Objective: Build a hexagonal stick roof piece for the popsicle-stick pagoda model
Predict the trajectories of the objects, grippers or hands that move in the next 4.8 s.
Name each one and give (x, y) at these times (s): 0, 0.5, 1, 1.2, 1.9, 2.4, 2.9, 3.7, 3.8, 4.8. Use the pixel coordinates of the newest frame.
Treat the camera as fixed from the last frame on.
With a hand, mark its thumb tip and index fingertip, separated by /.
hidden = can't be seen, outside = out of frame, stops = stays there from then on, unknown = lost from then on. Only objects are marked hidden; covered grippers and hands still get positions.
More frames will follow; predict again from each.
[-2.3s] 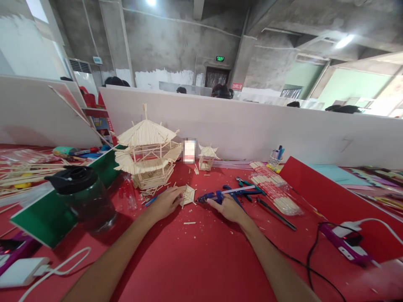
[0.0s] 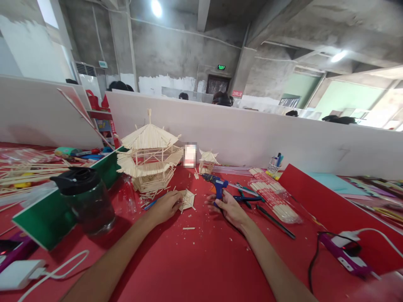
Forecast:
blue hot glue gun: (218, 185) (213, 186) (204, 187) stops
right hand: (215, 201)/(215, 194) (208, 196)/(209, 197) (206, 193)/(209, 188) (201, 196)/(201, 190) (194, 205)/(192, 206) (193, 206)/(192, 208) (192, 208)/(191, 208) (194, 207)/(194, 208) (193, 207)/(193, 208) (190, 207)/(188, 202)

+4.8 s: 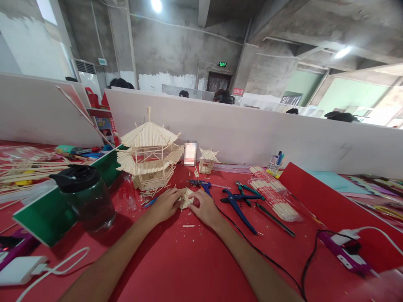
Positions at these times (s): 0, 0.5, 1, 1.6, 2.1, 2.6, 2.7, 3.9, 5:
hexagonal stick roof piece: (187, 198) (187, 198) (187, 198) (186, 198) (186, 198) (185, 196) (186, 195) (186, 188) (183, 186)
left hand: (181, 200)/(184, 200) (183, 200)/(184, 200) (181, 200)/(184, 201) (182, 200)/(185, 200) (180, 201)/(182, 194) (179, 195)/(180, 185) (181, 193)/(179, 181) (185, 188)/(183, 189) (181, 186)/(179, 186)
right hand: (190, 204)/(188, 200) (200, 199)/(196, 203) (195, 207)/(196, 208) (196, 207)/(196, 207) (195, 206)/(196, 206) (195, 206)/(197, 206) (195, 206)/(196, 205) (202, 194)/(201, 197) (198, 198)/(202, 201)

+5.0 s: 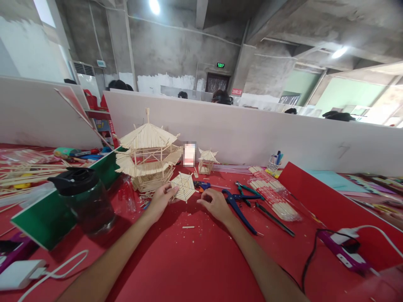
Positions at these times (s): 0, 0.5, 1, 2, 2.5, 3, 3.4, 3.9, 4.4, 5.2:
hexagonal stick roof piece: (183, 187) (183, 187) (183, 185) (181, 185) (186, 194) (187, 203) (189, 201) stops
left hand: (181, 187)/(179, 188) (181, 188)/(179, 187) (181, 186)/(179, 186) (180, 186)/(177, 186) (184, 191)/(183, 193) (187, 195)/(187, 199) (188, 197)/(191, 196) (199, 202)/(201, 192) (198, 197)/(201, 190) (196, 195)/(196, 195)
right hand: (198, 199)/(202, 202) (198, 202)/(197, 205) (192, 207)/(191, 206) (202, 229)/(199, 229) (213, 188)/(216, 193) (209, 188)/(208, 189) (203, 196)/(204, 196) (201, 195)/(200, 191) (199, 202)/(197, 196) (199, 202)/(197, 198)

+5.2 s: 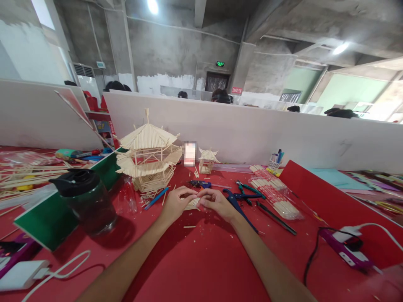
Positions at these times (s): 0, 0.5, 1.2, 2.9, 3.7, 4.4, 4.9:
thin wooden stick: hidden hidden hidden hidden (209, 188) (205, 190) (206, 196)
left hand: (196, 194)/(196, 195) (197, 196)/(197, 200) (191, 194)/(193, 197) (166, 203)/(165, 206) (189, 197)/(190, 197) (186, 194)/(184, 198) (180, 200)/(181, 203)
right hand: (200, 201)/(197, 197) (201, 196)/(201, 197) (195, 194)/(193, 199) (202, 194)/(203, 193) (208, 187)/(207, 188) (208, 189)/(207, 190) (199, 198)/(200, 199)

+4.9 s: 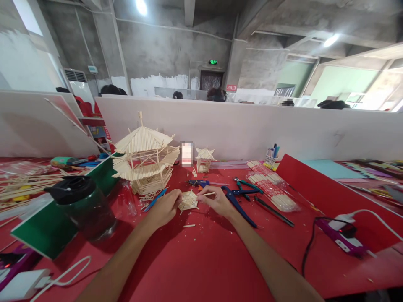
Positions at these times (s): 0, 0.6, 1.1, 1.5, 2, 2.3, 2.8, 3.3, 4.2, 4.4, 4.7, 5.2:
thin wooden stick: (204, 195) (205, 175) (203, 177) (201, 179) (198, 192) (194, 197) (193, 199) (190, 196) (194, 192) (194, 189) (195, 184) (195, 186)
left hand: (178, 200)/(180, 204) (173, 194)/(169, 201) (184, 210)/(188, 196) (175, 211)/(184, 198) (165, 197)/(163, 201) (169, 214)/(167, 213) (168, 211)/(168, 213) (153, 205)/(155, 209) (158, 199)/(152, 204) (158, 195)/(155, 201) (166, 206)/(179, 200) (170, 207)/(176, 206)
right hand: (197, 197)/(199, 198) (213, 178)/(213, 180) (214, 176)/(207, 182) (210, 180)/(207, 180) (199, 195)/(195, 201) (196, 202)/(192, 206) (193, 210)/(190, 209) (194, 208)/(190, 208) (198, 205)/(194, 205) (198, 202)/(194, 203) (200, 191)/(194, 194) (201, 190)/(199, 195)

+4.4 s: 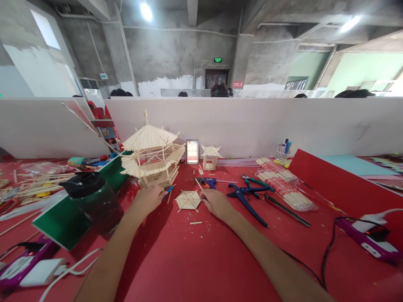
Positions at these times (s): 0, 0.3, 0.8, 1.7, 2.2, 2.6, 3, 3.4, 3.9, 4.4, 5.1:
thin wooden stick: (200, 186) (201, 181) (201, 182) (195, 208) (193, 209) stops
left hand: (165, 191)/(162, 198) (173, 203)/(185, 197) (177, 204)/(183, 203) (178, 204)/(181, 203) (177, 205)/(181, 203) (177, 205)/(181, 204) (177, 205)/(181, 204) (180, 206)/(181, 204) (184, 209)/(180, 204) stops
right hand: (204, 200)/(200, 200) (206, 188)/(200, 191) (207, 187)/(205, 192) (201, 207)/(199, 209) (201, 209)/(199, 210) (201, 208)/(201, 209) (202, 208)/(199, 210) (202, 207)/(199, 209) stops

